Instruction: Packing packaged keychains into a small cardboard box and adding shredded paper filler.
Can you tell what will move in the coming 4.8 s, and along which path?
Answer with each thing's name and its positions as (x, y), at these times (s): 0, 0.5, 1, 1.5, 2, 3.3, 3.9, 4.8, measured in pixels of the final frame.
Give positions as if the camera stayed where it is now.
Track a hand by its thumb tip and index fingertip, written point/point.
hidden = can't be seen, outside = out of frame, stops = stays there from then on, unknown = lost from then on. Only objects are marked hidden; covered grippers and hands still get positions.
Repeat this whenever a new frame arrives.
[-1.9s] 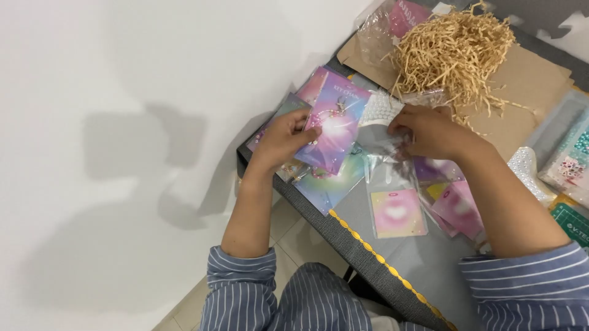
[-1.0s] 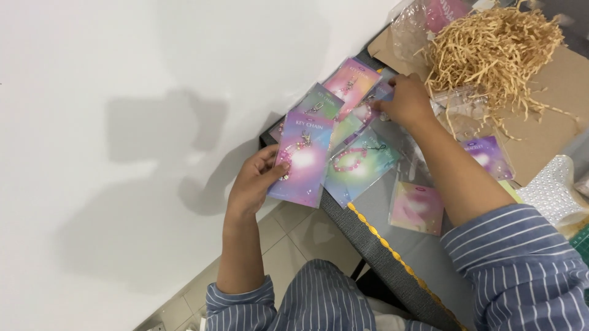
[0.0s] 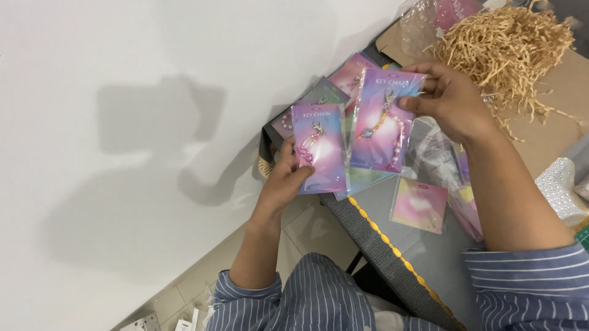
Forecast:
purple keychain packet with pink beads: (319, 148) (312, 149) (234, 163) (227, 173) (231, 172) (264, 165) (255, 159) (267, 154)
purple keychain packet with blue star charm: (385, 120) (345, 146) (270, 160) (264, 172) (267, 173) (298, 164) (289, 158) (299, 151)
green-purple keychain packet: (311, 99) (311, 99) (311, 99) (311, 99) (316, 104) (372, 126) (392, 124) (392, 124)
pink-orange keychain packet: (352, 75) (352, 75) (352, 75) (352, 75) (352, 75) (352, 75) (379, 43) (369, 115)
left hand: (310, 168)/(300, 136) (328, 173)/(324, 139) (265, 191)/(243, 155) (258, 203)/(236, 166) (263, 203)/(242, 167) (291, 184)/(273, 156) (283, 181)/(261, 152) (296, 172)/(275, 146)
right hand: (401, 106)/(402, 75) (354, 127)/(353, 95) (376, 139)/(377, 123) (365, 120)/(370, 116) (348, 94)/(352, 87) (382, 79)/(390, 68) (416, 47)/(421, 42) (369, 73)/(382, 70)

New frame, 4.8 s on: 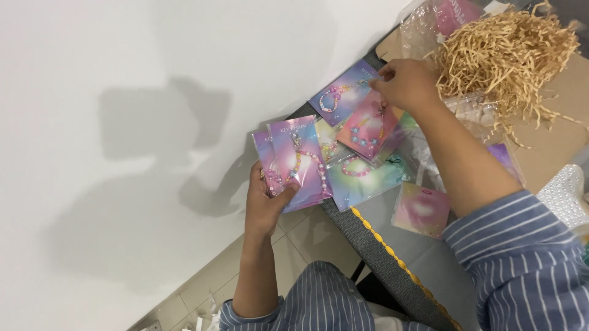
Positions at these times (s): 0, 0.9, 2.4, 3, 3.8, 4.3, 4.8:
purple keychain packet with pink beads: (266, 166) (269, 168) (524, 288) outside outside outside outside
purple keychain packet with blue star charm: (299, 162) (309, 166) (563, 313) outside outside outside outside
blue-purple keychain packet: (342, 93) (337, 59) outside outside outside outside outside
left hand: (296, 184)/(274, 158) (303, 196)/(277, 160) outside/(522, 280) outside/(568, 321) outside/(579, 326) outside outside
right hand: (369, 81)/(381, 78) (364, 40)/(375, 28) outside outside outside outside outside

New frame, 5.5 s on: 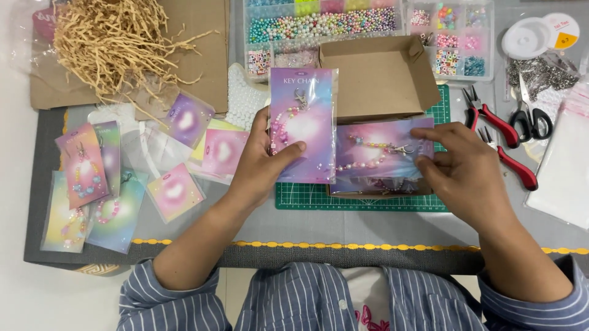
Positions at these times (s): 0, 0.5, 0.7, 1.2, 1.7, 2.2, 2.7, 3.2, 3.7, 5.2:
purple keychain packet with pink beads: (303, 125) (335, 142) (352, 140) (356, 130) (387, 142) (378, 158) (379, 157) (377, 161) (381, 161) (385, 160)
purple keychain packet with blue star charm: (384, 150) (388, 153) (398, 150) (405, 161) (361, 183) hidden hidden hidden hidden hidden
left hand: (303, 145)/(282, 105) (326, 166)/(321, 122) (340, 163)/(329, 120) (345, 149)/(323, 106) (333, 143)/(318, 106) (330, 155)/(336, 130) (324, 159)/(323, 125) (321, 169)/(328, 137) (344, 169)/(343, 134) (342, 189)/(351, 137)
right hand: (422, 159)/(413, 135) (402, 157)/(402, 134) (404, 162)/(402, 139) (409, 149)/(403, 134) (426, 127)/(415, 111) (409, 128)/(386, 127) (406, 151)/(404, 122) (395, 168)/(392, 135) (410, 157)/(409, 143) (417, 194)/(414, 126)

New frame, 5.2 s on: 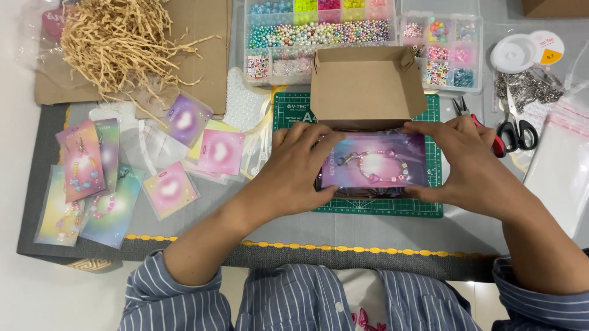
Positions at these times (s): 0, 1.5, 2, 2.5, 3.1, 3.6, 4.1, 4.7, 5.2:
purple keychain packet with pink beads: (375, 161) (363, 164) (354, 168) (356, 167) (361, 161) stops
pile of shredded paper: (120, 45) (120, 45) (120, 45) (120, 45) (113, 35) (124, 16) (133, 20) (139, 27) (139, 35)
left hand: (334, 189)/(343, 139) (319, 170)/(318, 161) (304, 144)/(301, 130) (281, 181)/(277, 164) (75, 75)/(48, 35) (129, 76)/(97, 24) (123, 61)/(96, 19) (131, 62)/(114, 36) (114, 45)/(112, 34)
right hand: (407, 197)/(405, 131) (392, 187)/(389, 149) (415, 159)/(417, 140) (391, 175)/(389, 154) (144, 22)/(140, 9) (130, 61)/(106, 33) (141, 26)/(126, 10) (135, 49)/(128, 41) (140, 49)/(130, 50)

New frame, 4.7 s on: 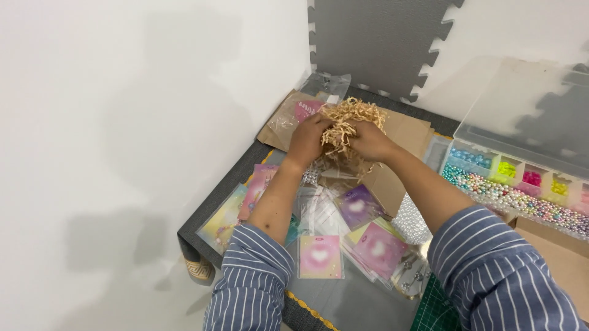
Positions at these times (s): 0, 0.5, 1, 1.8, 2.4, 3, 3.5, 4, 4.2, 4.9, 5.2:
pile of shredded paper: (348, 124) (349, 131) (337, 133) (359, 134) (336, 130) (335, 131) (340, 134) stops
handful of shredded paper: hidden hidden (372, 116) (412, 76) (417, 89) (534, 42) outside outside outside outside outside
left hand: (332, 144)/(333, 125) (329, 130)/(332, 123) (307, 125)/(309, 121) (364, 125)/(344, 68) (364, 121)/(372, 116) (348, 121)/(358, 108) (381, 112)/(367, 70) outside outside outside/(567, 314) outside/(559, 325)
right hand: (341, 138)/(337, 130) (351, 143)/(340, 138) (374, 124)/(368, 124) (412, 58)/(424, 76) (417, 70)/(429, 82) (558, 38)/(570, 39) unknown

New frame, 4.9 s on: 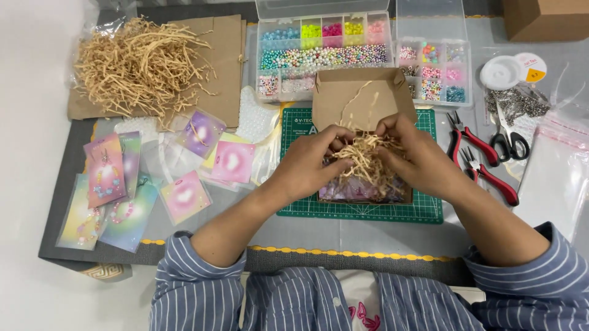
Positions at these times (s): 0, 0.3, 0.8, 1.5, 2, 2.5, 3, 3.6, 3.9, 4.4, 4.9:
handful of shredded paper: (366, 156) (368, 158) (370, 163) (368, 165) (355, 164) (370, 170) (361, 167) (365, 168) (368, 162) (363, 161) (360, 156)
left hand: (350, 162)/(351, 136) (349, 162)/(346, 148) (344, 166)/(345, 142) (349, 185)/(346, 166) (329, 142)/(349, 120) (353, 172)/(378, 148) (314, 172)/(321, 159) (325, 157)/(326, 157) (348, 182)/(348, 181) (347, 191)/(338, 188) (342, 183)/(345, 182)
right hand: (377, 157)/(377, 139) (392, 155)/(393, 142) (408, 159)/(403, 141) (395, 168)/(393, 154) (373, 181)/(367, 166) (395, 172)/(382, 159) (400, 172)/(397, 166) (420, 163)/(418, 158) (382, 189)/(373, 187) (384, 177)/(381, 170) (376, 177)/(380, 170)

